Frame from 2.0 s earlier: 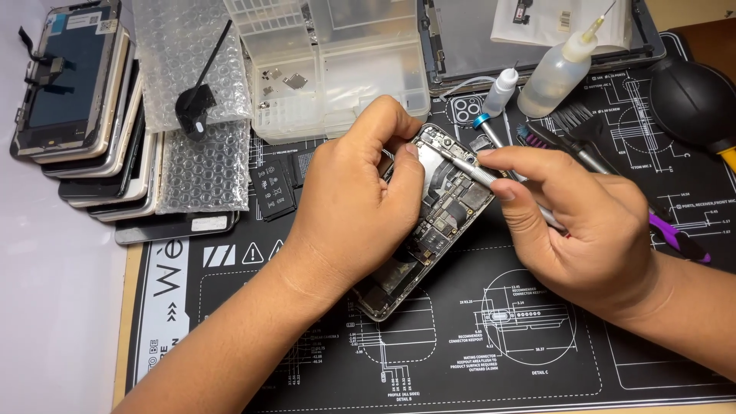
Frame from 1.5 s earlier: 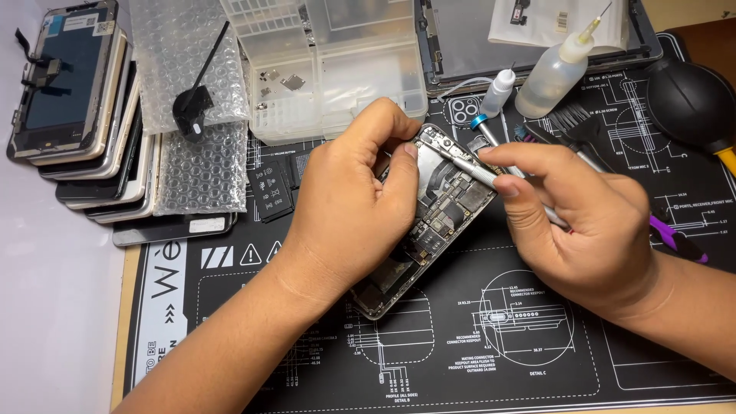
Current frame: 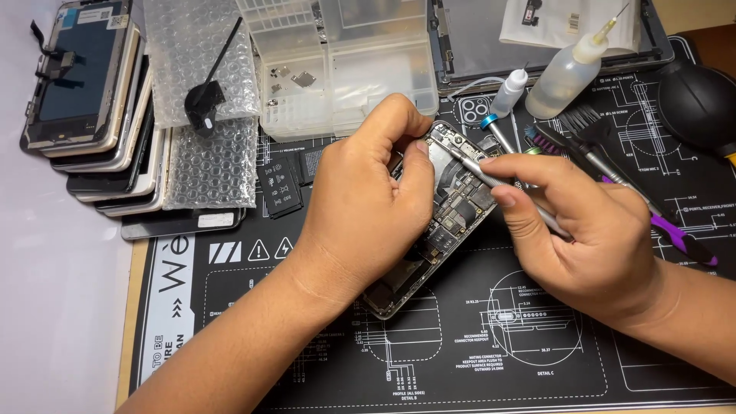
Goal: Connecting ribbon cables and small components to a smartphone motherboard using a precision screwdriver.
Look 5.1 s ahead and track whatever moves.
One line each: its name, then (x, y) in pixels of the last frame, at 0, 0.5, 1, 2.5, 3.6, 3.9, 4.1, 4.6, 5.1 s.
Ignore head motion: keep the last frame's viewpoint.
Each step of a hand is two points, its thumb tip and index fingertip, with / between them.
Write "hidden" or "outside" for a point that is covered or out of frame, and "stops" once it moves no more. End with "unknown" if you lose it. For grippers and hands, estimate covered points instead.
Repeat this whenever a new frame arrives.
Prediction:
opened smartphone chassis: (437, 222) (440, 226) (444, 227) (434, 218) (427, 330) (458, 323) (485, 320) (494, 328) (491, 328)
silver screwdriver with red cap: (504, 190) (510, 189) (515, 194) (514, 183) (589, 167) (542, 126) (512, 135) (487, 139) (482, 143)
left hand: (415, 149)/(424, 147) (417, 153)/(426, 153) (418, 155)/(427, 154) (403, 139)/(438, 137) (458, 273)/(495, 276) (458, 279)/(504, 273) (477, 313)/(505, 282) (470, 298)/(488, 283) (466, 290)/(475, 294)
right hand: (501, 193)/(491, 167) (498, 190)/(505, 171) (492, 196)/(510, 182) (501, 189)/(517, 177) (582, 172)/(576, 160) (544, 122)/(524, 116) (514, 134)/(493, 123) (492, 140)/(472, 127) (487, 144)/(466, 135)

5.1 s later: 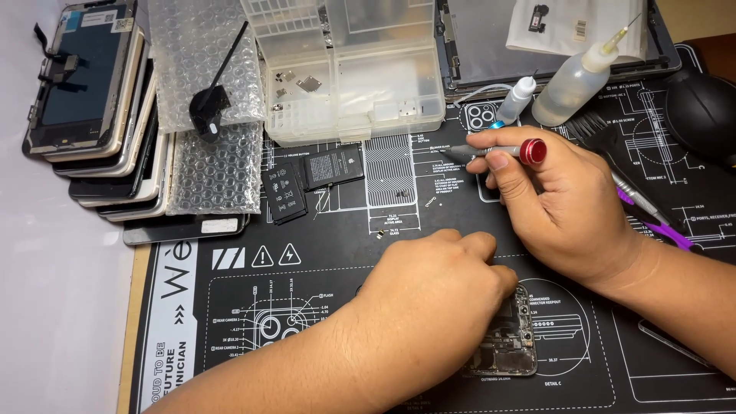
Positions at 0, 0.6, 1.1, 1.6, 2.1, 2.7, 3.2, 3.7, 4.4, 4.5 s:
opened smartphone chassis: (499, 337) (511, 334) (484, 332) (476, 330) (475, 331) (474, 331) (479, 332) (493, 334) (402, 238) (401, 224)
silver screwdriver with red cap: (492, 151) (534, 156) (550, 146) (530, 151) (528, 151) (529, 151) (552, 155) (609, 168) (574, 160) (557, 169)
left hand: (474, 298)/(483, 302) (473, 313)/(481, 293) (439, 293)/(454, 286) (424, 298)/(441, 279) (425, 295)/(441, 279) (424, 297)/(440, 278) (465, 294)/(449, 276) (465, 306)/(464, 281) (408, 177)/(431, 193) (403, 162)/(427, 174)
right hand: (497, 152)/(476, 142) (533, 149)/(511, 149) (531, 153)/(531, 117) (519, 161)/(576, 72) (517, 160)/(567, 76) (519, 159)/(565, 75) (539, 165)/(608, 94) (564, 168)/(603, 154) (574, 166)/(600, 162) (547, 167)/(559, 145)

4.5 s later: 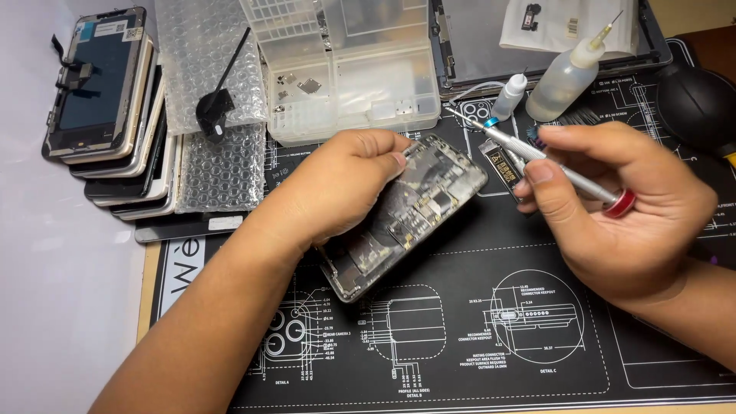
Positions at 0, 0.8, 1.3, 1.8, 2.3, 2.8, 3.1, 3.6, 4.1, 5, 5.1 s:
opened smartphone chassis: (399, 219) (407, 224) (410, 226) (412, 227) (412, 226) (415, 227) (416, 227) (424, 229) stops
silver screwdriver with red cap: (546, 162) (497, 189) (494, 194) (493, 194) (494, 193) (494, 194) (489, 189) (494, 196) stops
left hand: (400, 159)/(424, 171) (405, 162)/(434, 172) (406, 164)/(435, 172) (408, 165)/(440, 171) (409, 164)/(437, 170) (410, 166)/(442, 135) stops
right hand: (536, 161)/(548, 140) (485, 183)/(489, 176) (477, 186)/(484, 185) (475, 188)/(485, 185) (477, 189)/(484, 185) (479, 192)/(486, 185) (482, 183)/(483, 167) (489, 195)/(493, 175) (491, 205)/(502, 165) (485, 213)/(505, 167) (490, 204)/(514, 170)

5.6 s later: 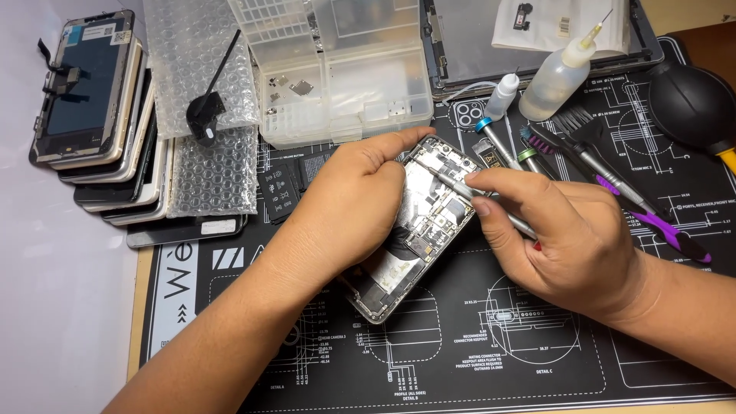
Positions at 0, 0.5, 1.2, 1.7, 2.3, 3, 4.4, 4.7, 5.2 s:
opened smartphone chassis: (412, 229) (413, 226) (465, 303) (485, 301) (455, 309) stops
silver screwdriver with red cap: (478, 199) (467, 196) (538, 164) (468, 159) (473, 161) (512, 174) (504, 179) (503, 178) (501, 173)
left hand: (385, 174)/(439, 134) (395, 179)/(440, 133) (462, 265)/(508, 240) (462, 272)/(468, 265) (438, 225)/(441, 229) (429, 231)/(429, 231) (432, 232)/(434, 229) (428, 229)/(426, 233) (427, 229)/(423, 234)
right hand: (480, 205)/(475, 179) (474, 205)/(471, 191) (520, 168)/(510, 143) (464, 167)/(452, 144) (474, 165)/(459, 162) (522, 148)/(496, 173) (516, 152)/(490, 178) (513, 156)/(491, 174) (503, 146)/(493, 168)

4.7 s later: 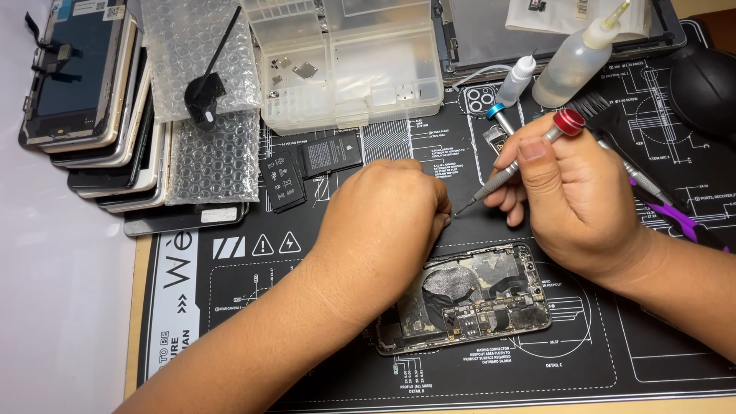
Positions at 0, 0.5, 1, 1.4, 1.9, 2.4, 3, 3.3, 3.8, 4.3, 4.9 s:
opened smartphone chassis: (462, 300) (462, 300) (462, 300) (462, 300) (484, 296) (488, 283) (484, 279) stops
silver screwdriver with red cap: (517, 164) (516, 159) (519, 157) (525, 153) (552, 151) (567, 162) (601, 178) (594, 248) (552, 238) (546, 231) (542, 233)
left hand: (436, 217)/(433, 221) (435, 217)/(430, 223) (441, 210)/(423, 217) (459, 227)/(430, 214) (455, 344)/(450, 276) (470, 334)/(443, 272) (471, 328)/(446, 286) (472, 331)/(445, 286) (472, 327)/(452, 285) stops
right hand: (530, 140)/(504, 161) (519, 130)/(507, 153) (527, 132)/(506, 155) (512, 152)/(511, 150) (531, 145)/(540, 143) (528, 175)/(613, 81) (567, 199)/(715, 99) (579, 254)/(644, 245) (554, 250)/(592, 221) (553, 240)/(579, 212) (551, 243)/(568, 218)

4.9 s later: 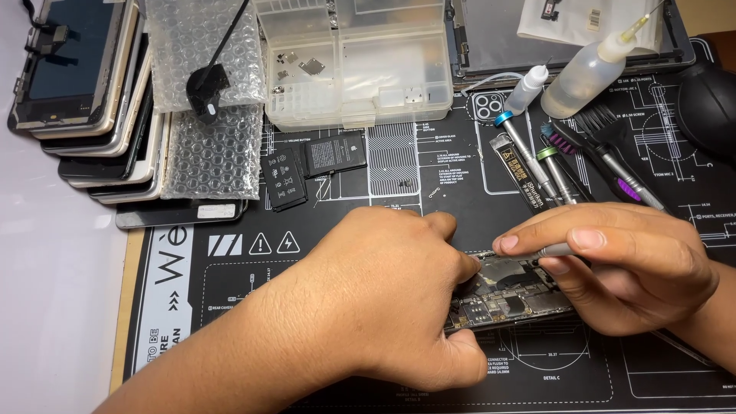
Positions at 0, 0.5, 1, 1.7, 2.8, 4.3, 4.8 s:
silver screwdriver with red cap: (550, 250) (549, 253) (548, 255) (541, 282) (523, 311) (515, 312) (512, 317)
left hand: (477, 347)/(451, 294) (479, 348)/(450, 294) (479, 348)/(452, 297) (484, 349)/(456, 292) (480, 346)/(445, 291) (483, 343)/(436, 301) (483, 342)/(436, 302)
right hand: (557, 259)/(579, 238) (559, 263)/(581, 243) (559, 264)/(581, 243) (558, 300)/(556, 299) (532, 367)/(519, 328) (525, 360)/(511, 354) (535, 349)/(505, 366)

